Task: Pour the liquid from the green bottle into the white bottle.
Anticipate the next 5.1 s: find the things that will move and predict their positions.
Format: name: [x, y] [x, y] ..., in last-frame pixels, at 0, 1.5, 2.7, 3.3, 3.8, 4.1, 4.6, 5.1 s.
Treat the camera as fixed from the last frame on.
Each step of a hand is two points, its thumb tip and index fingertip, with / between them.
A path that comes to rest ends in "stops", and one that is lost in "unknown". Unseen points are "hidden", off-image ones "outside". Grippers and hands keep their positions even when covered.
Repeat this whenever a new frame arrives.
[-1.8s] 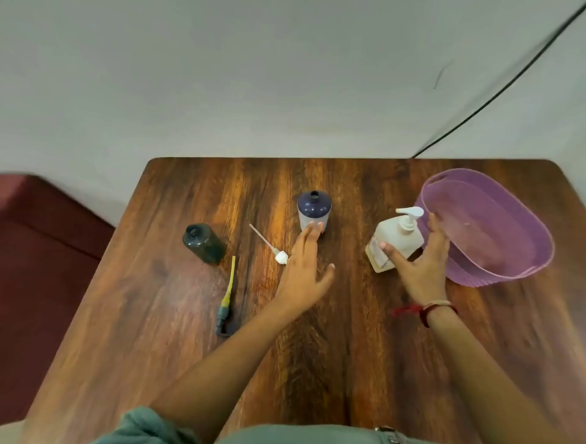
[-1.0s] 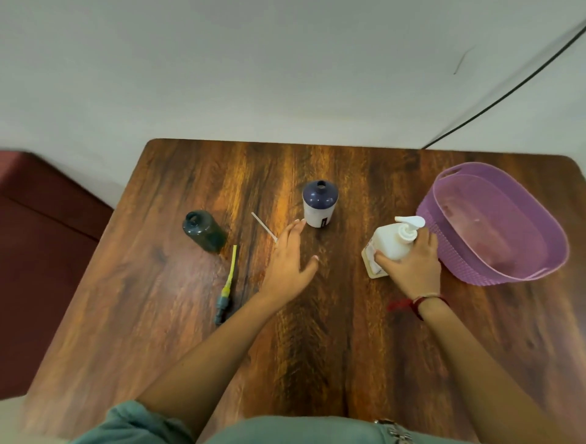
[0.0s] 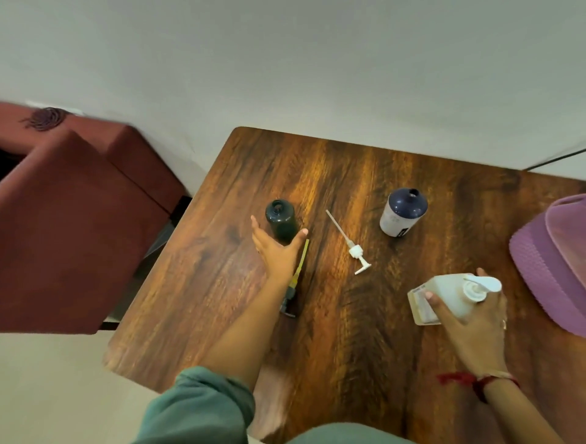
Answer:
dark green translucent bottle: [282, 221] [396, 306] outside outside outside outside outside outside
white pump bottle: [449, 298] [449, 321] outside outside stops
left hand: [308, 230]/[253, 216] [410, 330]/[392, 287] outside/[380, 429] outside/[375, 416] outside/[398, 407] outside/[416, 412] outside/[432, 417] outside/[434, 426]
right hand: [430, 294]/[474, 272] [434, 334]/[464, 293] outside/[458, 416] outside/[560, 437] [513, 404]/[472, 387] [465, 362]/[446, 356] [451, 357]/[438, 358] [460, 362]/[433, 356]

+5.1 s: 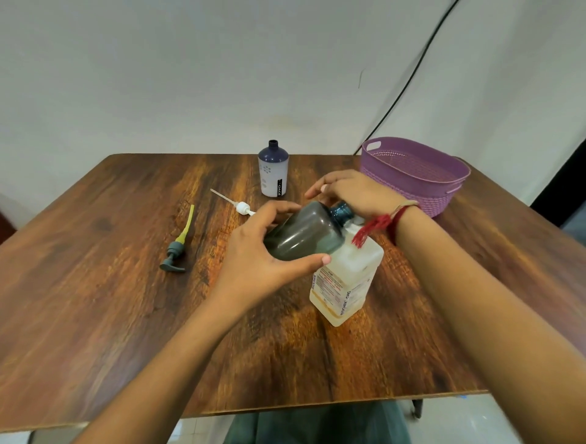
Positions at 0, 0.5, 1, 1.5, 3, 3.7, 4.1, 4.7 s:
dark green translucent bottle: [305, 233] [298, 228] [298, 226] [282, 212] [285, 217] [284, 220] [286, 221] [284, 215]
left hand: [331, 257]/[305, 203] [317, 258]/[297, 203] [321, 257]/[299, 200] [260, 231]/[252, 190] [236, 185]/[269, 201] [238, 187]/[268, 200] [241, 191]/[271, 204] [238, 185]/[267, 196]
right hand: [324, 191]/[306, 200] [317, 195]/[306, 201] [317, 185]/[311, 193] [318, 175]/[312, 186] [318, 189]/[308, 200] [319, 192]/[310, 206] [321, 195]/[309, 207] [318, 185]/[310, 203]

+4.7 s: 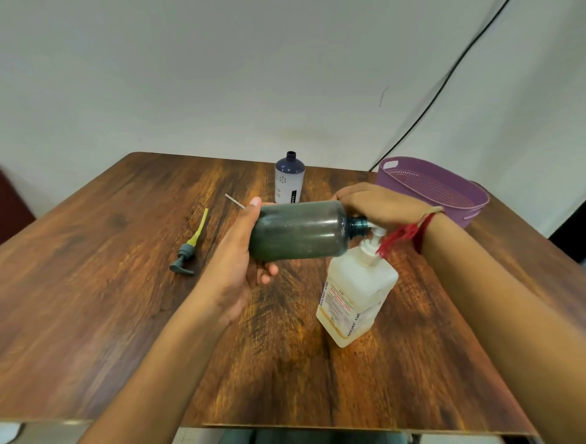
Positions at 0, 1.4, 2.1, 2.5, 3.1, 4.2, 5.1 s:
left hand: [259, 197]/[285, 209] [264, 209]/[295, 217] [266, 227]/[286, 216] [270, 234]/[281, 210] [266, 225]/[281, 201] [265, 230]/[279, 200] [260, 213]/[280, 203]
right hand: [336, 201]/[327, 218] [339, 197]/[330, 213] [344, 205]/[327, 218] [343, 210]/[325, 218] [336, 195]/[331, 210] [334, 196]/[334, 216] [328, 190]/[333, 208]

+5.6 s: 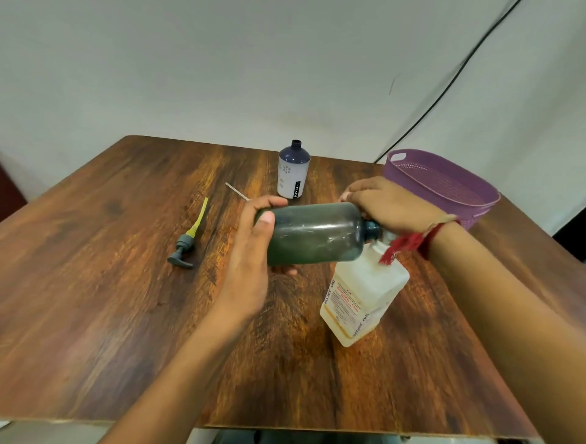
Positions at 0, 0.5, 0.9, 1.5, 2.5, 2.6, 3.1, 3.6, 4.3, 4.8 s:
left hand: [275, 212]/[290, 202] [272, 213]/[289, 194] [276, 232]/[287, 208] [281, 232]/[295, 212] [287, 211]/[300, 221] [283, 215]/[299, 224] [283, 214]/[305, 220] [284, 215]/[297, 215] [284, 222]/[299, 217] [280, 221]/[295, 222]
right hand: [345, 195]/[337, 214] [340, 191]/[337, 210] [334, 196]/[341, 218] [347, 200]/[335, 217] [341, 201]/[331, 217] [346, 207]/[332, 221] [339, 197]/[339, 213] [336, 203]/[331, 220] [341, 201]/[340, 219] [346, 210]/[337, 224]

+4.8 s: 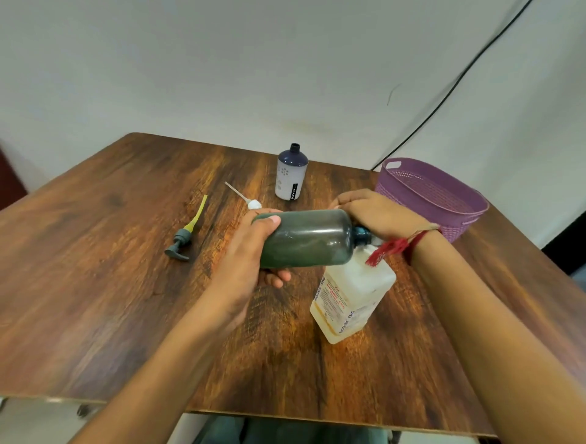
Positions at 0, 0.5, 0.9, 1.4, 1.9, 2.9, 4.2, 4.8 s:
left hand: [275, 215]/[289, 217] [279, 211]/[293, 213] [275, 216]/[290, 213] [276, 215]/[291, 213] [277, 223]/[292, 218] [275, 222]/[287, 212] [272, 208]/[298, 207] [277, 226]/[292, 203]
right hand: [339, 210]/[330, 222] [338, 197]/[337, 214] [337, 197]/[332, 217] [338, 203]/[330, 218] [343, 209]/[330, 221] [337, 205]/[326, 217] [371, 194]/[344, 211] [387, 193]/[362, 177]

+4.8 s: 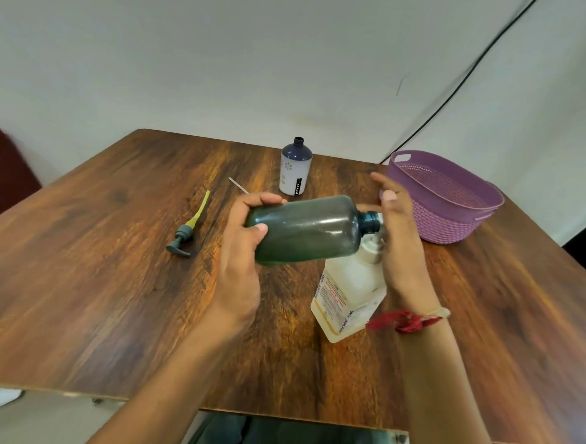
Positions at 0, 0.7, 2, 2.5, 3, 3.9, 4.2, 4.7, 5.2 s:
left hand: [268, 223]/[285, 198] [269, 223]/[283, 205] [273, 200]/[296, 211] [265, 196]/[294, 224] [261, 217]/[287, 191] [273, 215]/[291, 208] [281, 205]/[294, 221] [275, 244]/[291, 222] [250, 199]/[291, 215]
right hand: [387, 187]/[362, 170] [374, 189]/[351, 177] [374, 181]/[330, 210] [346, 173]/[335, 189] [336, 187]/[318, 198] [331, 183]/[321, 201] [346, 198]/[327, 203] [340, 186]/[326, 201] [330, 186]/[330, 207]

